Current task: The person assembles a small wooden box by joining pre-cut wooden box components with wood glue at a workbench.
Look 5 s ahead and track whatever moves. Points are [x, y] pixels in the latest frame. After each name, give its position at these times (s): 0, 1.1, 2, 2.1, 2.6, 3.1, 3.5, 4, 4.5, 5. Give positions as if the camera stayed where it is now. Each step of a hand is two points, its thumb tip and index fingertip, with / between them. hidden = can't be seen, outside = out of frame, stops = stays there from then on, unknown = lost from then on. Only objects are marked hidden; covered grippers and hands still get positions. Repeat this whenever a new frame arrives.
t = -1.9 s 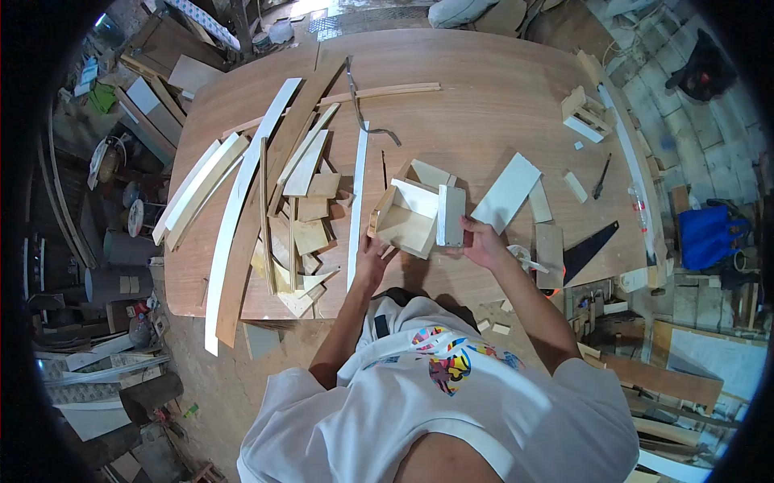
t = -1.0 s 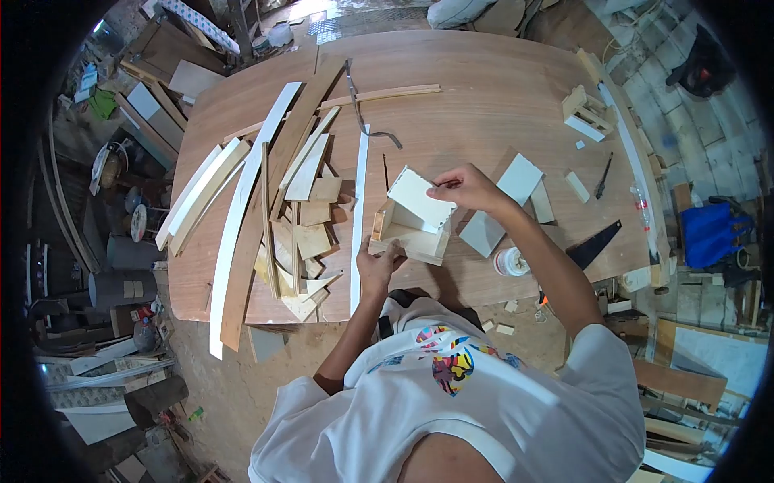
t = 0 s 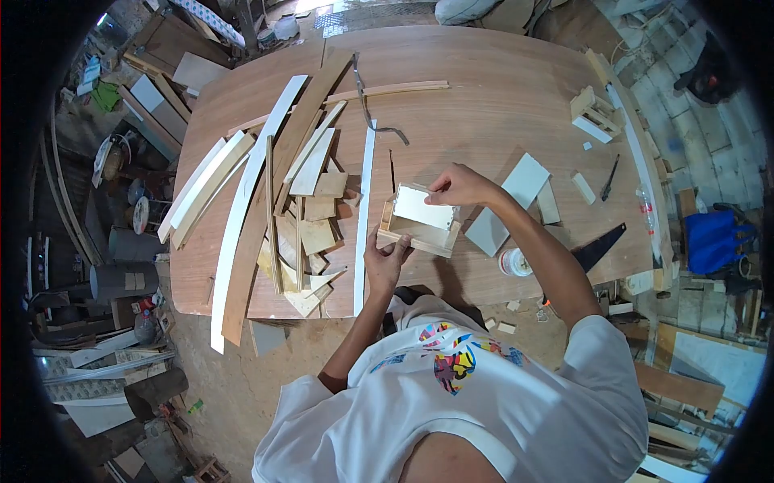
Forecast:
small open wooden box: [417, 229] [416, 220] [415, 229] [415, 230] [416, 230] [416, 230] [417, 229] [420, 235] [430, 250] [429, 249]
small white wooden panel: [424, 208] [422, 224] [416, 242] [416, 242] [417, 243] [417, 243] [417, 242] [419, 253] [428, 271] [427, 269]
left hand: [407, 236]/[386, 226] [412, 241]/[388, 225] [406, 256]/[384, 242] [405, 257]/[384, 243] [406, 257]/[384, 244] [406, 256]/[385, 244] [408, 256]/[386, 244] [370, 245]/[386, 247] [377, 259]/[401, 262] [395, 275]/[420, 269]
right hand: [431, 204]/[433, 198] [428, 220]/[427, 213] [423, 240]/[423, 231] [423, 240]/[422, 230] [424, 241]/[423, 230] [422, 241]/[423, 232] [423, 242]/[429, 235] [422, 238]/[425, 210] [464, 251]/[448, 254] [463, 251]/[448, 252]

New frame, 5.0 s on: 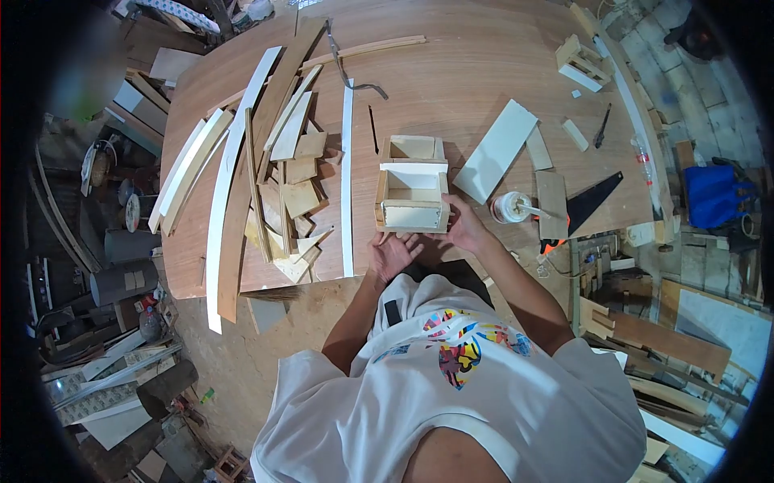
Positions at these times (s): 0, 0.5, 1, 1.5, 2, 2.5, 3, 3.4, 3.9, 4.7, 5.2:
small open wooden box: [412, 197] [420, 200] [417, 214] [418, 217] [416, 218] [422, 204] stops
small white wooden panel: [412, 217] [423, 222] [419, 237] [420, 238] [419, 239] [419, 223] stops
left hand: [379, 227]/[406, 219] [382, 228]/[406, 216] [400, 226]/[376, 214] [406, 235]/[376, 213] [396, 229]/[375, 213] [372, 203]/[381, 200] [357, 207]/[358, 202] [381, 237]/[382, 224] [385, 240]/[388, 229] [404, 225]/[393, 214] [411, 224]/[389, 214]
right hand: [448, 195]/[434, 199] [454, 197]/[441, 201] [438, 229]/[437, 223] [431, 236]/[434, 221] [441, 218]/[458, 201] [410, 230]/[409, 223] [419, 228]/[418, 225] [417, 228]/[417, 227] [418, 227]/[417, 228] [451, 221]/[443, 213] [435, 228]/[434, 228]

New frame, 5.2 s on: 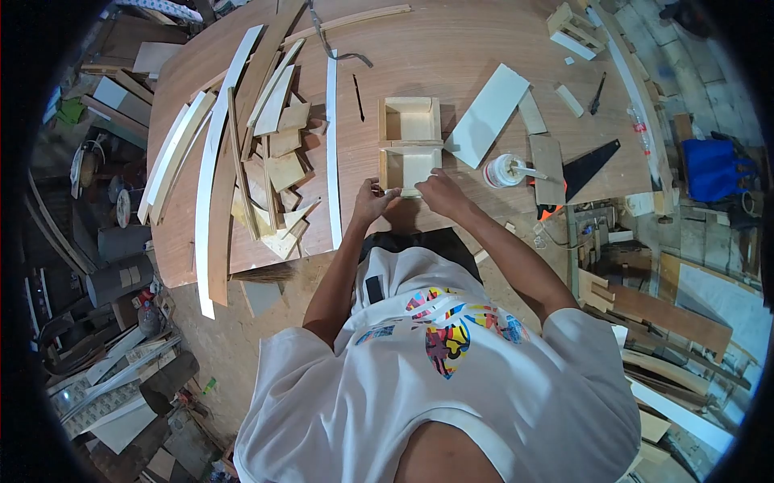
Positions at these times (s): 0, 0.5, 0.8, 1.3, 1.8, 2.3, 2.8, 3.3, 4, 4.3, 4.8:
left hand: [400, 190]/[377, 182] [399, 190]/[378, 181] [400, 190]/[378, 181] [400, 191]/[377, 181] [363, 186]/[367, 186] [398, 188]/[386, 176] [402, 193]/[394, 180] [402, 189]/[394, 182] [403, 187]/[394, 182] [403, 187]/[394, 181] [402, 186]/[384, 180]
right hand: [425, 194]/[425, 193] [424, 196]/[424, 193] [425, 197]/[423, 192] [426, 197]/[423, 194] [464, 172]/[462, 172] [422, 194]/[439, 180] [415, 196]/[427, 182] [419, 187]/[434, 181] [418, 190]/[430, 182] stops

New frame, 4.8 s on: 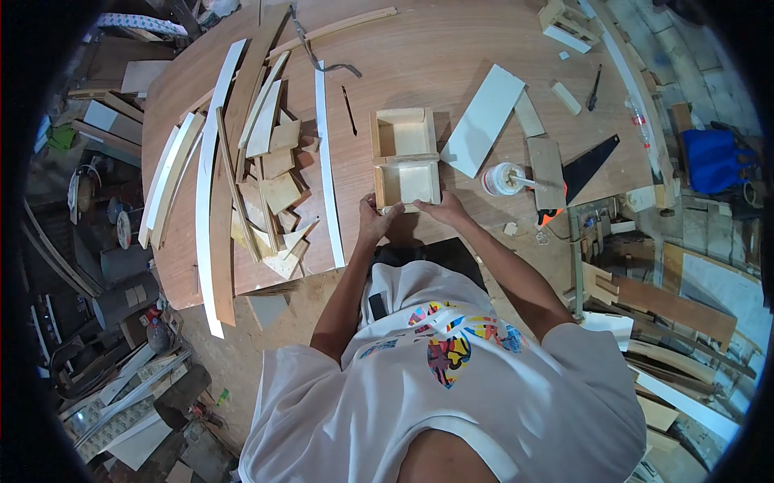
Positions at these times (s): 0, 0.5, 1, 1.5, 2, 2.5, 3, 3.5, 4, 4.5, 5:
left hand: [400, 202]/[381, 196] [405, 207]/[379, 194] [402, 206]/[375, 194] [400, 206]/[368, 194] [367, 211]/[370, 203] [396, 208]/[375, 203] [398, 208]/[372, 203] [357, 196]/[375, 199] [350, 202]/[375, 201] [365, 213]/[376, 206] [368, 221]/[370, 217]
right hand: [415, 204]/[425, 194] [411, 211]/[424, 182] [415, 206]/[424, 196] [421, 205]/[433, 195] [443, 204]/[444, 197] [436, 235]/[433, 208] [438, 237]/[433, 210] [448, 198]/[447, 195] [442, 197]/[440, 197] [448, 202]/[445, 198] [448, 214]/[442, 213]

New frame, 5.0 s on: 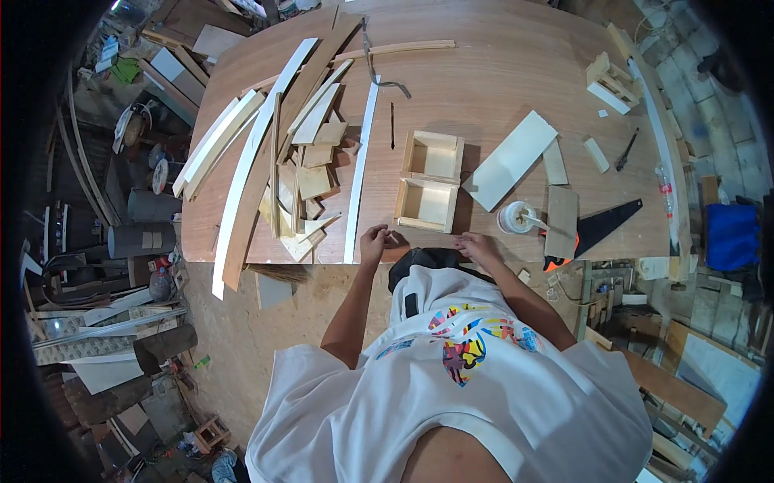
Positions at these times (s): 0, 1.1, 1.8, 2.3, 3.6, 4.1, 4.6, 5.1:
long dark gray flexible strip: [371, 70] [375, 66] [371, 57] [352, 150] [351, 188] [349, 191] [359, 185] [363, 178]
left hand: [384, 228]/[387, 225] [397, 102]/[406, 85] [370, 118]/[374, 111] [341, 188]/[341, 186] [392, 230]/[385, 234] [390, 236]/[386, 238] [384, 216]/[390, 217] [371, 212]/[379, 215]
right hand: [459, 240]/[454, 238] [465, 229]/[465, 244] [468, 233]/[469, 241] [469, 226]/[463, 234] [453, 243]/[449, 249] [459, 221]/[458, 222] [457, 196]/[445, 203] [457, 191]/[444, 195]

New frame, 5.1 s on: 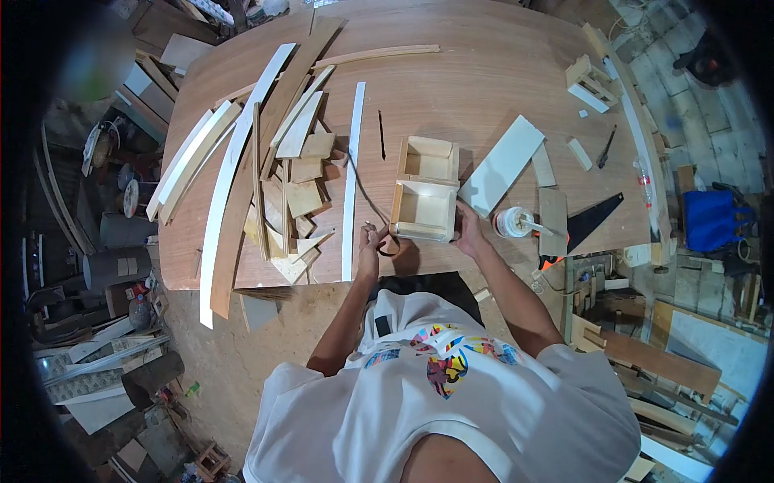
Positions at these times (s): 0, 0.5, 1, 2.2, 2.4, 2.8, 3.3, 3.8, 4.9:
small open wooden box: [424, 210] [424, 198] [419, 189] stops
small white wooden panel: [422, 232] [420, 219] [413, 212] stops
long dark gray flexible strip: [363, 193] [356, 188] [350, 177] stops
left hand: [371, 228]/[379, 230] [371, 215]/[376, 219] [378, 210]/[376, 213] [389, 216]/[383, 222] [387, 219]/[382, 226] [382, 209]/[376, 214] [384, 199]/[376, 205] [385, 202]/[377, 208] [385, 207]/[377, 210]
right hand: [457, 201]/[442, 205] [452, 193]/[440, 201] [447, 185]/[433, 196] stops

